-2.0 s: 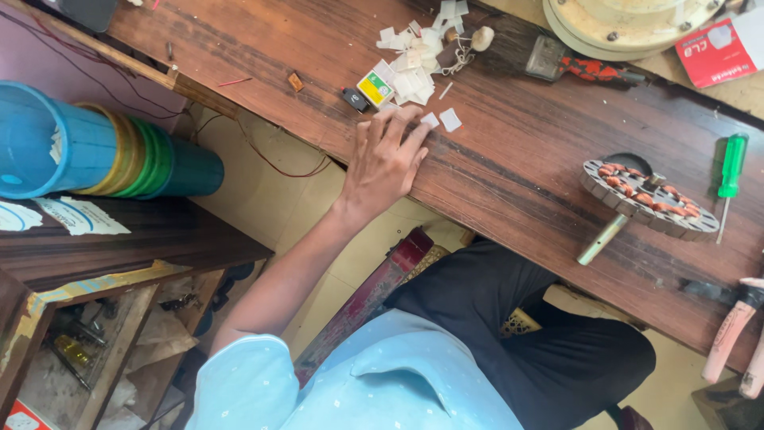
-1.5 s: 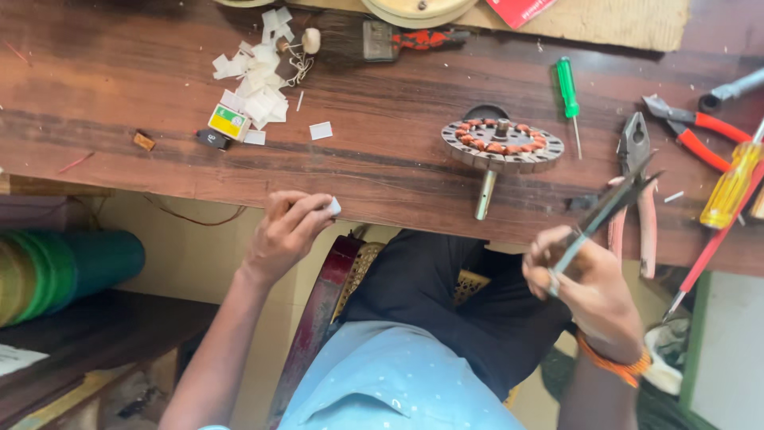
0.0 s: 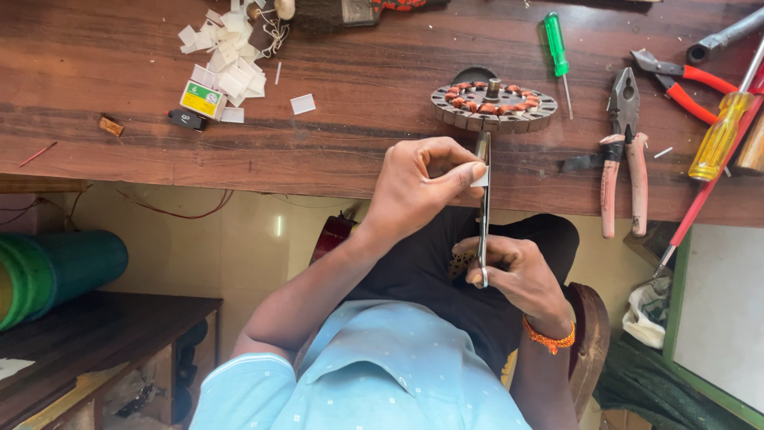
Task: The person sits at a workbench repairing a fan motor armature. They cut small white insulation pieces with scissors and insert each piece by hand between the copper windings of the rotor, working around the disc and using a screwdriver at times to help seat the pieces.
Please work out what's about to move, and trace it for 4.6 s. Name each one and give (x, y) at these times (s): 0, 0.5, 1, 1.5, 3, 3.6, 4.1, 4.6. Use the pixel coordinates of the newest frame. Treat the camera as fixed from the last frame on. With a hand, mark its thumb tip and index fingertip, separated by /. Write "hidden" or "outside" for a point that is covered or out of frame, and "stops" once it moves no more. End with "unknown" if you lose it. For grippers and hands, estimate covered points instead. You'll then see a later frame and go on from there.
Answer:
steel scissors: (485, 221) (666, 65) (645, 57) stops
small white insulation piece: (480, 177) (466, 199) (473, 208) (477, 221) (475, 196) (462, 214) (456, 206) (442, 205)
left hand: (480, 168)/(483, 168) (459, 194)/(467, 189) (464, 205)/(466, 201) (471, 221)/(472, 211) (454, 213)/(470, 197) (455, 210)/(457, 210) (445, 208)/(445, 199) (441, 218)/(441, 204)
right hand: (467, 275)/(459, 249) (654, 97)/(681, 66) (482, 218)/(487, 196) (479, 217)/(485, 215) (478, 197)/(487, 193) (462, 211)/(472, 210) (459, 196)/(460, 191) (442, 203)/(446, 199)

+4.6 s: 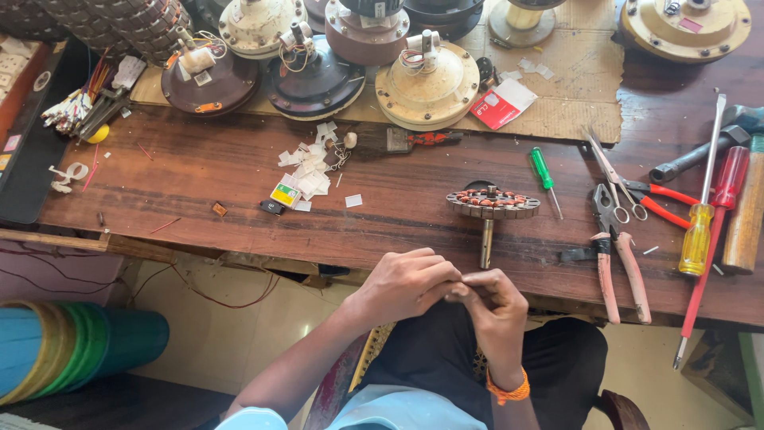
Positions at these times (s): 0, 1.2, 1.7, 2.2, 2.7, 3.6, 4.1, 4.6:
fan armature with copper windings: (492, 203) (492, 203) (492, 203) (504, 209) (513, 188) (508, 206) (504, 204) (500, 207)
small white insulation piece: (460, 284) (455, 310) (500, 299) (523, 290) (529, 193) (522, 217) (524, 216) (511, 218)
left hand: (457, 291)/(457, 279) (444, 315)/(449, 305) (485, 306)/(500, 258) (491, 222)/(516, 175) (519, 197)/(536, 140) (504, 217)/(503, 192) (504, 218)/(513, 188) (502, 230)/(517, 192)
right hand: (460, 286)/(464, 283) (463, 308)/(457, 309) (508, 304)/(501, 305) (526, 296)/(533, 291) (536, 193)/(542, 194) (534, 220)/(529, 214) (527, 221)/(537, 218) (524, 225)/(523, 215)

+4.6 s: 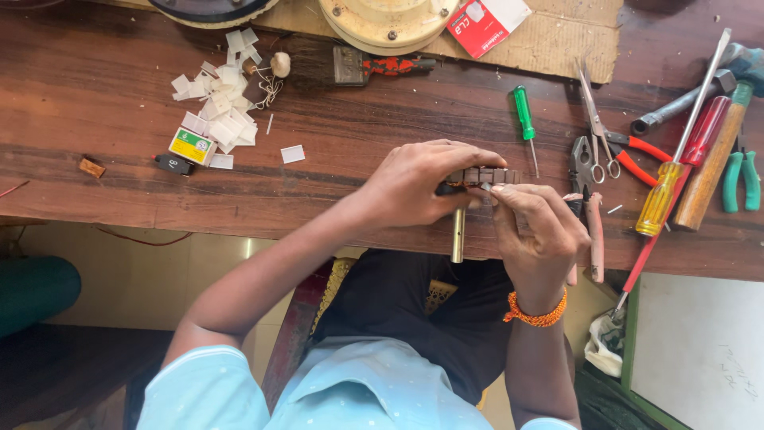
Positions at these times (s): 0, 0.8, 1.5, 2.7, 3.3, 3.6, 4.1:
fan armature with copper windings: (477, 178) (479, 176) (490, 166) (497, 153) (499, 151) (491, 167) (468, 187)
small white insulation piece: (487, 188) (486, 188) (494, 177) (491, 166) (491, 163) (486, 176) (477, 198)
left hand: (475, 200)/(498, 158) (475, 191)/(488, 165) (481, 183)/(484, 167) (481, 176)/(484, 157) (478, 175)/(481, 161) (477, 191)/(478, 169) (473, 218)/(468, 165)
right hand: (499, 195)/(502, 188) (499, 199)/(498, 190) (503, 182)/(505, 178) (499, 167)/(493, 166) (500, 165)/(494, 161) (487, 179)/(493, 178) (473, 205)/(494, 160)

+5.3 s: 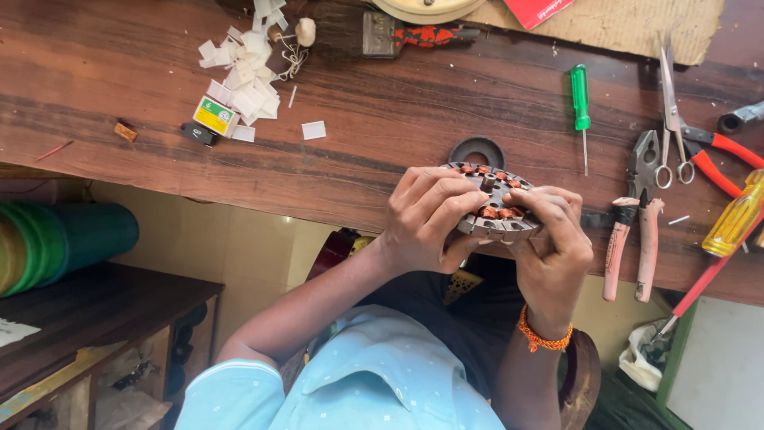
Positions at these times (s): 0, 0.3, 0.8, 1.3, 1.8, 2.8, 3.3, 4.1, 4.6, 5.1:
fan armature with copper windings: (492, 203) (489, 204) (492, 202) (502, 175) (481, 180) stops
steel scissors: (671, 119) (671, 119) (671, 119) (671, 119) (671, 119) (671, 119) (713, 113) (747, 130) (567, 324) (539, 313)
small white insulation piece: (314, 129) (314, 129) (314, 129) (314, 129) (314, 129) (321, 230) (313, 217) (357, 251) (581, 316) (559, 275)
left hand: (490, 232)/(479, 195) (486, 238)/(476, 203) (479, 226)/(481, 195) (487, 199)/(509, 170) (280, 143)/(270, 135) (319, 221)/(319, 219) (324, 212)/(314, 206) (361, 246)/(364, 234) (570, 302)/(577, 290) (557, 257)/(558, 256)
right hand: (499, 226)/(515, 191) (489, 228)/(506, 206) (508, 225)/(511, 198) (519, 188)/(528, 162) (617, 226)/(623, 212) (586, 240)/(642, 213) (730, 179)/(735, 173) (755, 169)/outside (516, 386)/(509, 330) (499, 384)/(489, 324)

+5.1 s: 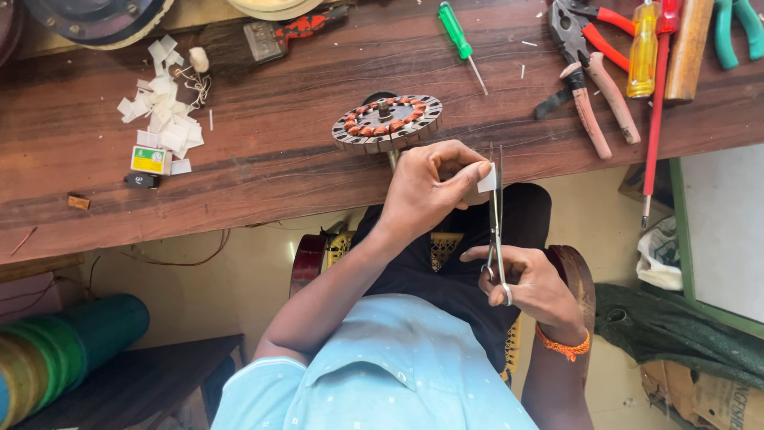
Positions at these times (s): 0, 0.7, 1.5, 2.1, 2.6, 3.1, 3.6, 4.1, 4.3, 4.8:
steel scissors: (497, 227) (494, 228) (549, 183) (550, 171) (485, 221) (471, 225) (472, 221) (500, 216) (501, 219) (478, 233)
small white insulation piece: (487, 179) (481, 182) (471, 208) (464, 200) (457, 192) (451, 188) (447, 184) (464, 178) (463, 182) (455, 191)
left hand: (484, 167)/(488, 167) (482, 167)/(482, 172) (471, 214)/(467, 169) (466, 214)/(475, 197) (459, 182)/(461, 167) (452, 174)/(454, 167) (450, 167)/(449, 164) (456, 170)/(459, 163) (459, 184)/(457, 178) (454, 185)/(454, 172)
right hand: (485, 304)/(468, 260) (481, 300)/(473, 271) (480, 211)/(492, 189) (473, 197)/(496, 183) (482, 292)/(453, 222) (465, 305)/(438, 241) (464, 304)/(445, 253) (486, 290)/(460, 245) (488, 288)/(461, 237) (460, 314)/(445, 256)

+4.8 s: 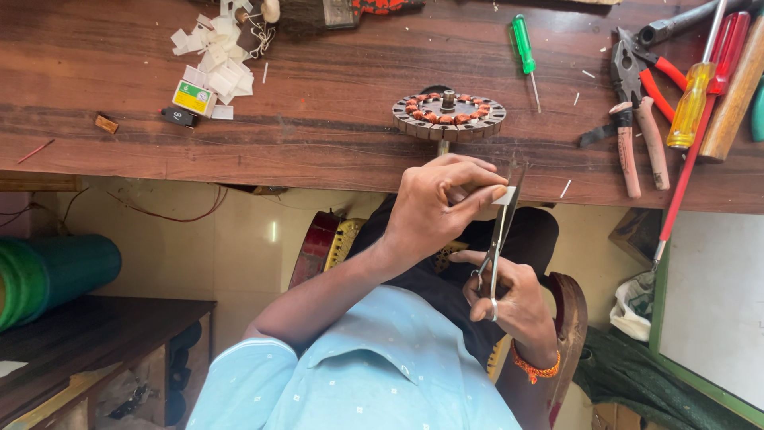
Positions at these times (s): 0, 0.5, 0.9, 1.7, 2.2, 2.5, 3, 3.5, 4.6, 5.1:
steel scissors: (498, 245) (501, 245) (582, 195) (552, 120) stops
small white insulation piece: (504, 196) (501, 195) (471, 200) (470, 207) (479, 219) (479, 206) (478, 200) (495, 205) (477, 218) (484, 207)
left hand: (499, 192)/(500, 179) (495, 183)/(498, 183) (460, 193)/(464, 193) (460, 207)/(459, 203) (472, 217)/(478, 214) (472, 207)/(472, 199) (470, 202)/(475, 188) (482, 210)/(486, 196) (474, 217)/(475, 211) (478, 207)/(478, 202)
right hand: (469, 318)/(458, 261) (465, 302)/(466, 284) (551, 226)/(583, 209) (523, 204)/(519, 179) (479, 219)/(491, 216) (477, 205)/(488, 202) (480, 196)/(482, 193) (497, 200)/(508, 192) (483, 213)/(487, 207) (547, 160)/(585, 135)

